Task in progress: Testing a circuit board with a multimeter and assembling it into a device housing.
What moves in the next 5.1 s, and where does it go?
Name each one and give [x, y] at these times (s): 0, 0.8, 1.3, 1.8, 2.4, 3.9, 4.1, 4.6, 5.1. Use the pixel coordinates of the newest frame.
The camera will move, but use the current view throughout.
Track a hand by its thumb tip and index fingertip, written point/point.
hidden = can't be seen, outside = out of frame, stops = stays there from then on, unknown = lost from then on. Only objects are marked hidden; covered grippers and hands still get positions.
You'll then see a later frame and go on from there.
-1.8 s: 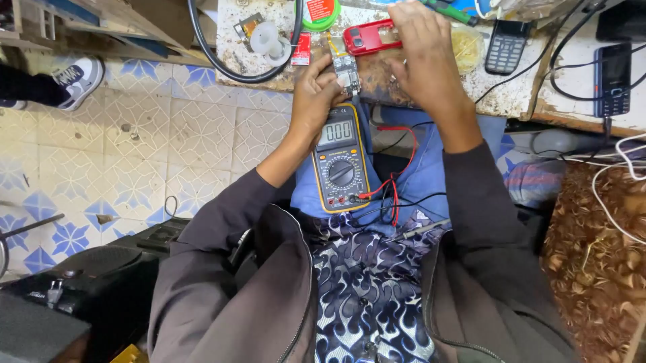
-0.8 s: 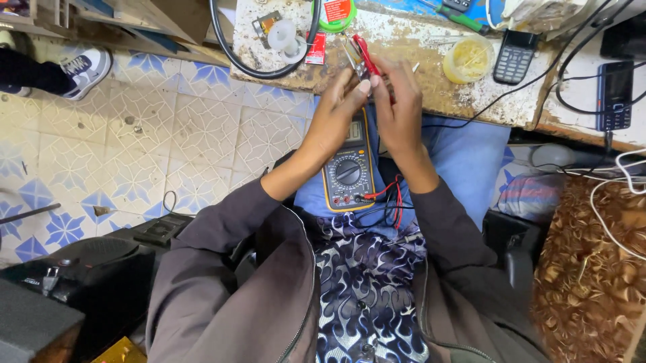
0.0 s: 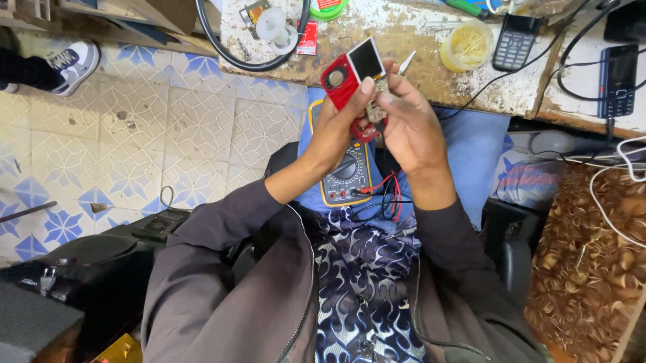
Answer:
red phone housing: [349, 96] [331, 100] [335, 103] [325, 94] [350, 163] [341, 157] [340, 156] [341, 153] [342, 151]
phone circuit board with screen: [372, 81] [352, 80] [355, 85] [345, 73] [373, 163] [348, 166] [347, 166] [343, 165] [341, 166]
black power cable: [385, 156] [390, 124] [388, 127] [386, 203] [386, 214] hidden hidden hidden hidden
left hand: [375, 70]/[386, 73] [350, 77]/[342, 69] [352, 81]/[346, 78] [342, 70]/[335, 60] [374, 166]/[378, 135] [332, 118]/[369, 121] [332, 118]/[368, 121] [330, 116]/[366, 117] [327, 115]/[364, 113]
right hand: [381, 92]/[374, 75] [371, 110]/[383, 103] [377, 117]/[382, 119] [355, 158]/[357, 162] [376, 147]/[385, 125] [357, 157]/[363, 137] [355, 157]/[363, 137] [352, 158]/[356, 142] [361, 164]/[361, 154]

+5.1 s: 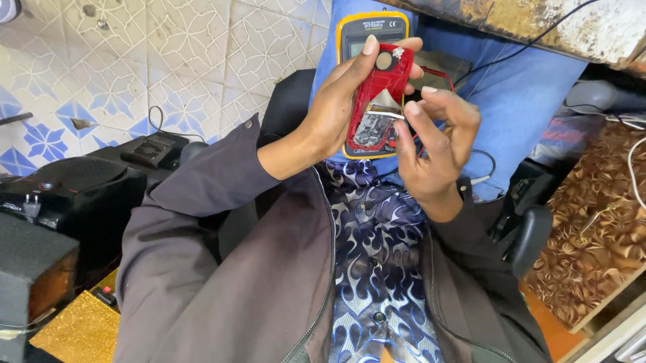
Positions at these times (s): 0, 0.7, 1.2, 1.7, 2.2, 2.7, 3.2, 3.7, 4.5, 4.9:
red phone housing: [380, 96] [384, 103] [384, 104] [378, 92] [390, 108] [387, 103] [387, 103] [389, 105] stops
phone circuit board with screen: [378, 117] [385, 112] [385, 116] [378, 102] [388, 117] [382, 119] [385, 113] [385, 115] stops
left hand: [370, 43]/[417, 43] [399, 76]/[425, 47] [391, 63]/[429, 53] [369, 41]/[412, 36] [393, 62]/[434, 59] [385, 57]/[426, 55] [384, 57]/[428, 54] [391, 62]/[430, 57] [392, 70]/[429, 58] [392, 69]/[428, 60]
right hand: [403, 117]/[411, 107] [407, 108]/[424, 82] [378, 116]/[414, 79] [356, 164]/[376, 142] [396, 111]/[419, 79] [404, 118]/[407, 118] [415, 106]/[424, 96] [417, 103]/[420, 74] stops

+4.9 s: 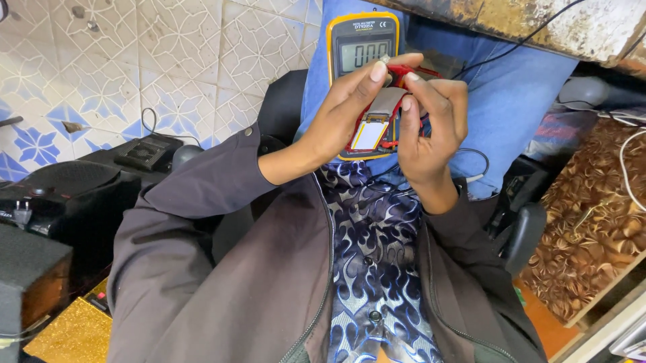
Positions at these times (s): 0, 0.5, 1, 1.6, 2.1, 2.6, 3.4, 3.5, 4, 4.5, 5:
red phone housing: [382, 109] [379, 108] [385, 108] [390, 108] [392, 112] [396, 111] [401, 115] stops
phone circuit board with screen: [378, 119] [375, 118] [377, 126] [388, 116] [391, 118] [389, 126] [396, 129] stops
left hand: [382, 70]/[419, 59] [380, 69]/[417, 59] [385, 83]/[419, 62] [405, 105]/[427, 67] [406, 107]/[423, 56] [407, 106]/[426, 55] [409, 116]/[427, 61] stops
right hand: [412, 99]/[410, 78] [410, 96]/[401, 78] [413, 103]/[404, 89] [422, 95]/[435, 74] [417, 90]/[424, 82] [416, 93]/[415, 83] [421, 101]/[419, 90] [422, 104]/[419, 90] [429, 102]/[417, 78] [430, 100]/[421, 87] [424, 97]/[418, 87]

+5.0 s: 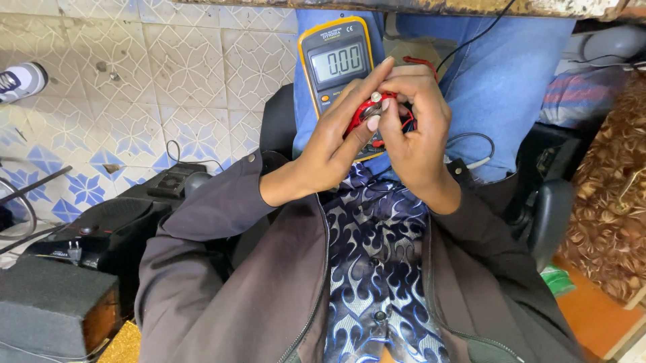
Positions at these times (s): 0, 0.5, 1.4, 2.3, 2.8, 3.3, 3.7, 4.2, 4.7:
phone circuit board with screen: [370, 129] [368, 128] [373, 126] [367, 129] [368, 132] [378, 129] [378, 133] [382, 138] [374, 139]
left hand: [377, 118]/[386, 63] [377, 114]/[385, 59] [377, 119]/[382, 61] [377, 108]/[375, 46] [377, 109]/[375, 49] [381, 124]/[385, 63] [383, 125]/[387, 63] [387, 123]/[396, 68] [378, 118]/[393, 79]
right hand: [391, 96]/[382, 88] [389, 92]/[382, 84] [392, 99]/[389, 87] [393, 89]/[391, 82] [394, 91]/[396, 86] [402, 104]/[403, 92] [407, 102]/[397, 96] [403, 92]/[406, 85] [392, 109]/[397, 104]

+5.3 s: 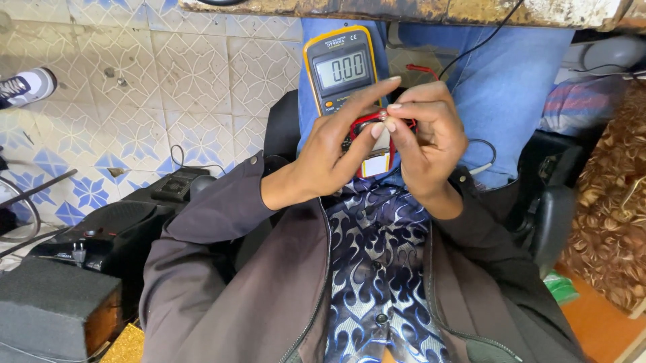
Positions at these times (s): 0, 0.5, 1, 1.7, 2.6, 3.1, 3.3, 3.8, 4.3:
red phone housing: [373, 139] [363, 133] [360, 141] [362, 142] [368, 139] [370, 115] stops
phone circuit board with screen: [376, 151] [367, 141] [360, 147] [362, 148] [368, 149] [374, 122] stops
left hand: [379, 127]/[391, 83] [369, 123]/[372, 110] [377, 134]/[373, 121] [372, 137]/[374, 125] [366, 112]/[376, 96] [344, 95]/[371, 72] [347, 98]/[373, 73] [351, 104]/[377, 78] [347, 100]/[374, 71]
right hand: [394, 116]/[393, 110] [380, 119]/[386, 110] [378, 128]/[380, 118] [378, 132]/[381, 122] [394, 111]/[391, 98] [393, 109]/[379, 90] [394, 107]/[372, 89] [395, 114]/[370, 94] [400, 112]/[369, 96]

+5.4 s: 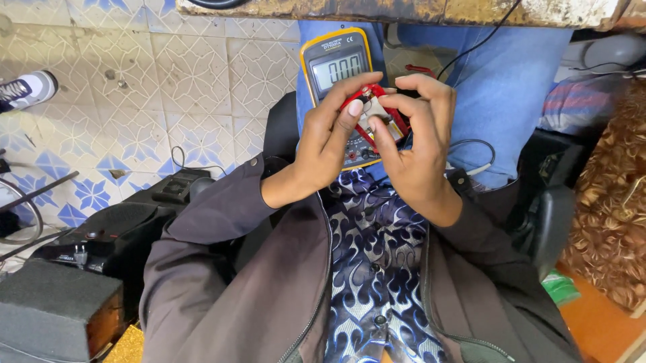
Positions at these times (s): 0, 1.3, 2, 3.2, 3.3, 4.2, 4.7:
red phone housing: [376, 116] [369, 116] [369, 115] [363, 117] [363, 116] stops
phone circuit board with screen: [378, 122] [369, 129] stops
left hand: [348, 100]/[375, 70] [351, 95]/[370, 65] [351, 100]/[371, 75] [362, 99]/[372, 82] [366, 100]/[371, 83] [356, 102]/[363, 76] [365, 103]/[369, 98]
right hand: [376, 115]/[383, 99] [375, 121]/[373, 125] [364, 106]/[377, 104] [365, 113]/[371, 119] [368, 113]/[373, 118] [371, 109]/[375, 116] [377, 107]/[379, 114]

